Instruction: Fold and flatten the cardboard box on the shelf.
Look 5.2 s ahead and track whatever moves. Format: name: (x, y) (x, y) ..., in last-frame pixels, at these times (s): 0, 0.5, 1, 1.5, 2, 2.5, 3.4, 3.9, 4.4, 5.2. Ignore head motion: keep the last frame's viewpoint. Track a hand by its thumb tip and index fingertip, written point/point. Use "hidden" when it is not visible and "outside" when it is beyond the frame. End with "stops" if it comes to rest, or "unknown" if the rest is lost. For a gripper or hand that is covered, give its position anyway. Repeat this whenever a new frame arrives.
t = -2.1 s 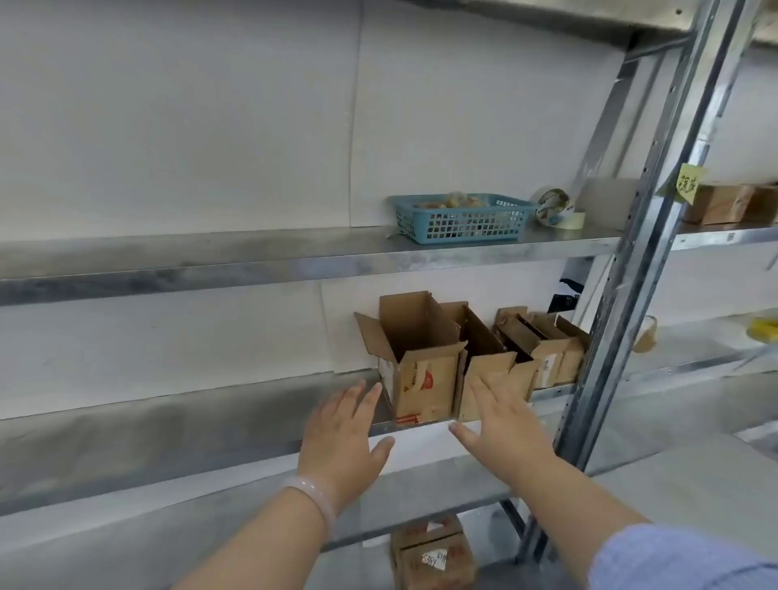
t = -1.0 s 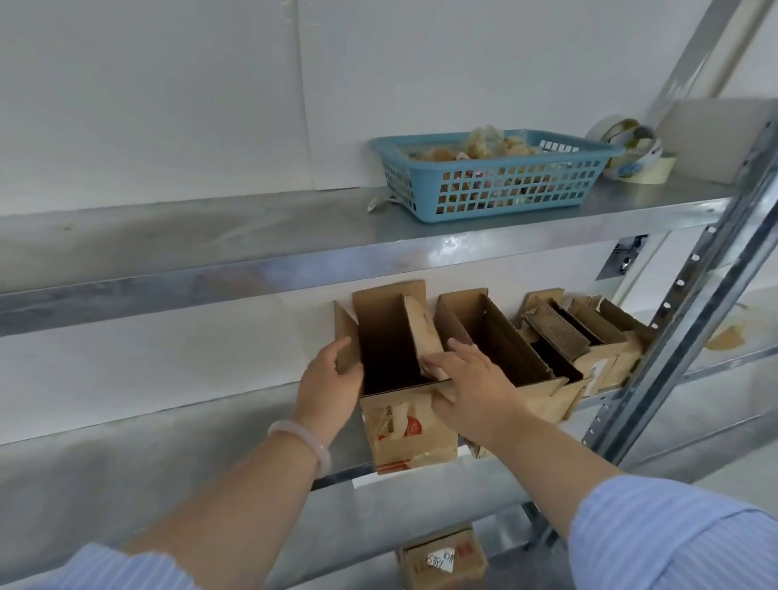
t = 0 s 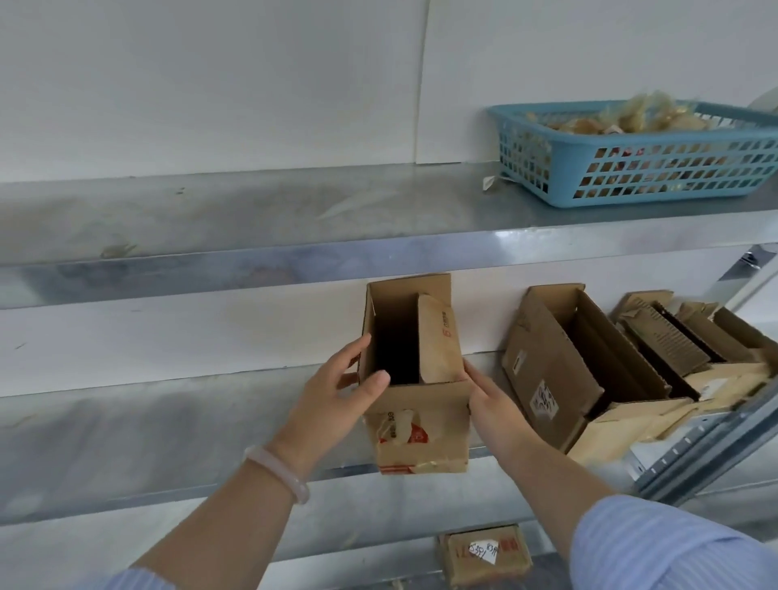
brown cardboard box with red print: (416, 380) (337, 391) (338, 412) (345, 405) (348, 418) (340, 367) (356, 391) (356, 394) (358, 390) (359, 388)
left hand: (386, 368)/(373, 331) (306, 379)/(295, 370) (308, 433)/(275, 380) (322, 409)/(285, 367) (322, 403)/(285, 368) (298, 365)/(269, 335) (295, 406)/(286, 377) (282, 407)/(281, 406) (279, 407)/(279, 416) (279, 395)/(280, 399)
right hand: (459, 365)/(447, 363) (344, 423)/(337, 381) (389, 412)/(415, 387) (407, 371)/(397, 342) (385, 371)/(413, 332) (383, 372)/(381, 331) (333, 408)/(334, 381) (311, 402)/(322, 370) (318, 397)/(326, 369) (319, 397)/(327, 368)

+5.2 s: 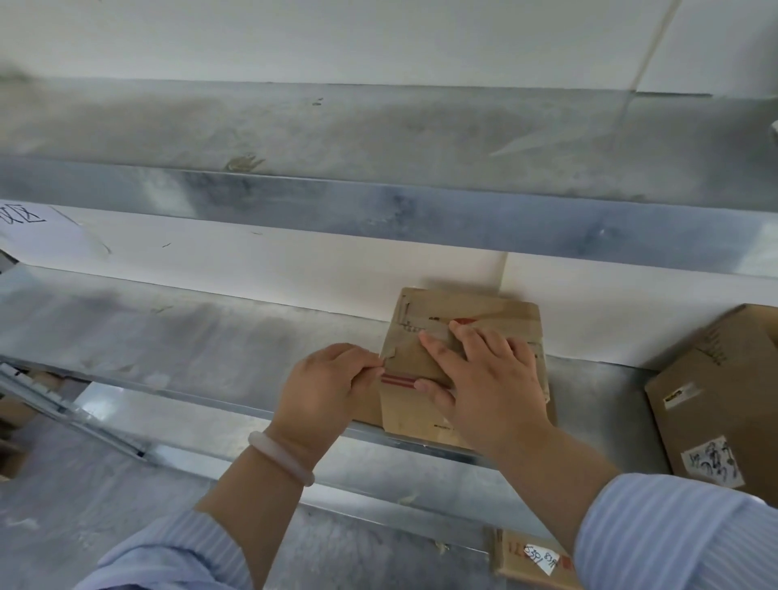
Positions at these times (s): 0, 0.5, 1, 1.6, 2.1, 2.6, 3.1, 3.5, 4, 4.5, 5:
brown cardboard box with red print: (462, 371) (456, 367) (454, 367) (455, 365) (452, 366) (453, 363) (444, 371) stops
strip of clear yellowish packing tape: hidden hidden hidden hidden hidden (391, 320) (385, 336) (385, 336) (385, 336) (379, 331) (383, 337)
left hand: (381, 363)/(379, 365) (380, 370)/(372, 368) (372, 341)/(365, 346) (384, 341)/(389, 342) (388, 341)/(382, 344) (385, 301)/(381, 306) (397, 297)/(402, 290) (405, 295)/(409, 306) (394, 298)/(393, 307) (355, 294)/(364, 305) (377, 325)/(382, 331)
right hand: (421, 376)/(434, 342) (418, 373)/(432, 340) (419, 373)/(433, 344) (416, 377)/(431, 345) (428, 349)/(435, 319) (428, 351)/(431, 314) (422, 354)/(419, 333) (426, 355)/(426, 338) (425, 355)/(423, 319) stops

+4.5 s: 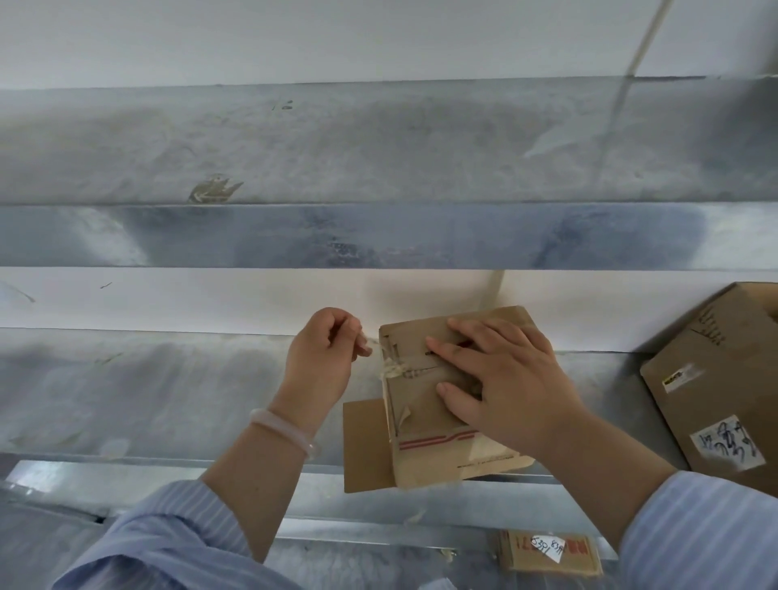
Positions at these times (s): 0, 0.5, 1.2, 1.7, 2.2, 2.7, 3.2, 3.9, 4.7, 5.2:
strip of clear yellowish packing tape: (388, 362) (394, 368) (386, 372) (385, 356) (381, 357) (377, 354) (369, 320) (404, 357) (400, 353) hidden
left hand: (347, 320)/(359, 330) (378, 352)/(384, 358) (368, 359)/(379, 367) (368, 338)/(374, 342) (361, 372)/(375, 365) (366, 366)/(374, 376) (353, 310)/(357, 316) (375, 361)/(405, 347) (372, 367)/(384, 335) (489, 379)/(489, 322)
right hand: (443, 381)/(427, 335) (442, 381)/(427, 335) (435, 379)/(425, 336) (422, 369)/(421, 327) (423, 368)/(420, 327) (424, 369)/(419, 328) (424, 370)/(420, 329) (423, 370)/(420, 332) (422, 361)/(417, 326) (499, 355)/(520, 314)

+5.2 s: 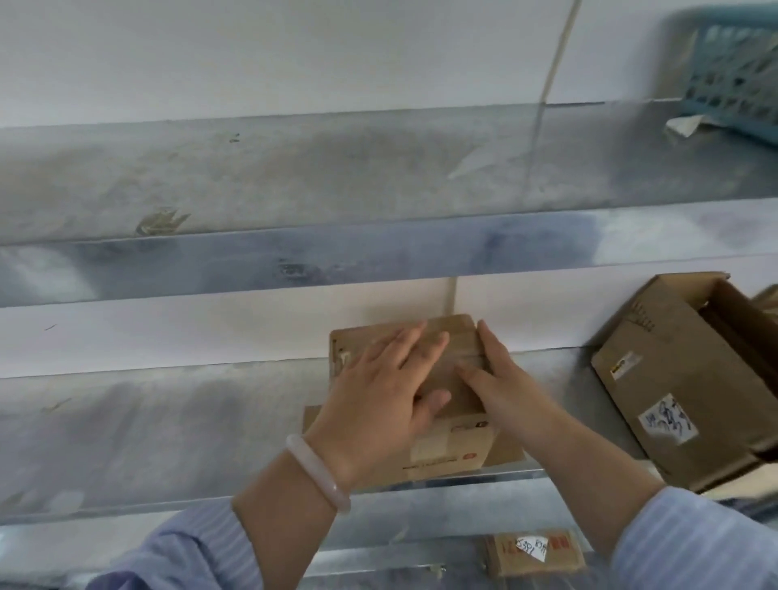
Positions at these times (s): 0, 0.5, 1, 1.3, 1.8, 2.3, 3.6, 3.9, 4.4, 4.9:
strip of clear yellowish packing tape: hidden hidden hidden (491, 403) (484, 371) (472, 381) (469, 375) (476, 369) (468, 377) (467, 378)
left hand: (447, 383)/(444, 329) (450, 392)/(446, 336) (450, 393)/(446, 341) (450, 396)/(447, 343) (450, 400)/(449, 346) (432, 410)/(447, 360) (432, 408)/(446, 361) (434, 404)/(444, 355) stops
right hand: (457, 359)/(474, 320) (495, 416)/(476, 400) (489, 414)/(494, 429) (505, 390)/(502, 398) (474, 381)/(493, 358) (482, 345)/(468, 349) (485, 324)/(484, 335) (489, 340)/(486, 348) (467, 372)/(462, 361) (470, 394)/(467, 400)

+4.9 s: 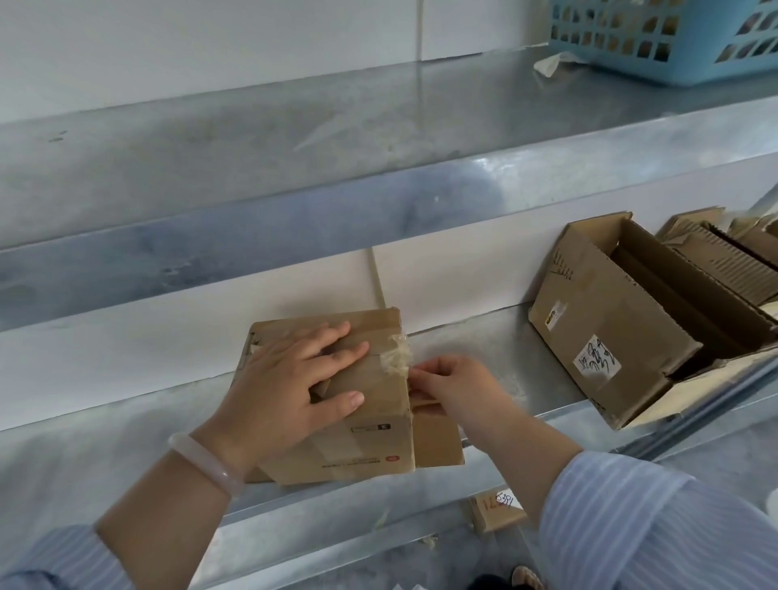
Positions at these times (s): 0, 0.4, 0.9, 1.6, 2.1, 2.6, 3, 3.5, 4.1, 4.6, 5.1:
strip of clear yellowish packing tape: (396, 358) (396, 352) (355, 340) (364, 345) (300, 327) (316, 367) (312, 366) (297, 363) (251, 351) (260, 366) (257, 363)
left hand: (361, 391)/(370, 341) (361, 394)/(373, 341) (385, 360)/(369, 343) (384, 336)/(372, 348) (302, 307)/(302, 309) (303, 356)/(323, 347) (324, 355)/(319, 343) (292, 358)/(288, 364) (258, 332)/(254, 347) (267, 349)/(267, 365) (271, 348)/(260, 348)
right hand: (406, 373)/(406, 379) (418, 328)/(410, 340) (363, 328)/(362, 334) (377, 341)/(388, 321) (390, 376)/(378, 331) (371, 372)/(340, 345) (346, 373)/(341, 353) (345, 369)/(339, 353) (338, 369)/(314, 349) (341, 370)/(320, 353) (314, 374)/(314, 357)

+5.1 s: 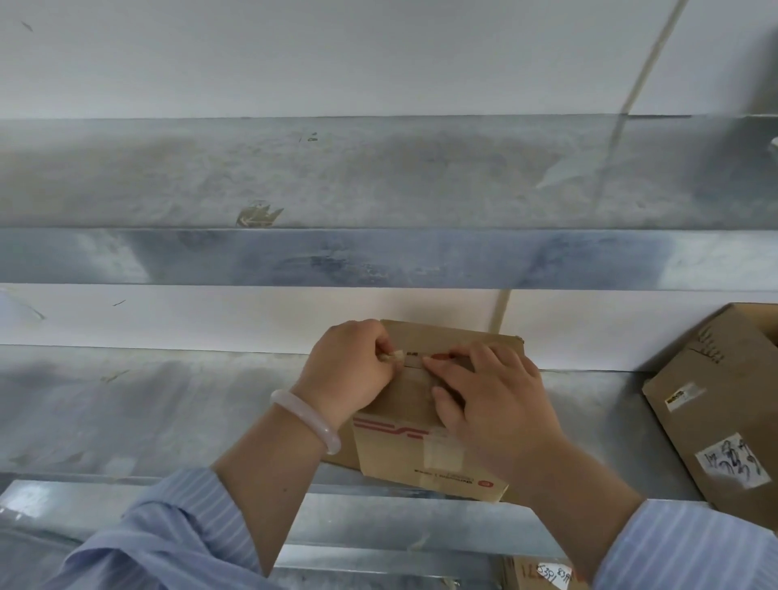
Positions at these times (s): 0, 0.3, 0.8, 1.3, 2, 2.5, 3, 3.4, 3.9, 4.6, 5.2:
brown cardboard box with red print: (438, 410) (437, 410) (437, 412) (438, 412) (440, 414) (440, 414) (438, 412) (438, 411) (456, 416) (461, 414) (483, 451)
strip of clear yellowish packing tape: (396, 360) (357, 349) (369, 357) (352, 366) (359, 372) (353, 377) (348, 382) (326, 378) (298, 373) stops
left hand: (401, 348)/(392, 346) (345, 346)/(347, 349) (376, 349)/(358, 337) (353, 357)/(360, 371) (364, 373)/(376, 376) (352, 383)/(351, 385) (349, 385)/(345, 374) (318, 358)/(321, 345) (364, 374)/(378, 355) (456, 402)/(413, 328) (366, 475)/(396, 425)
right hand: (439, 385)/(432, 368) (440, 385)/(434, 365) (441, 385)/(433, 364) (442, 386)/(435, 365) (445, 388)/(435, 365) (445, 388)/(435, 367) (445, 389)/(435, 367) (469, 391)/(458, 343) (537, 366)/(519, 369) (457, 399)/(501, 349) (637, 387)/(593, 387)

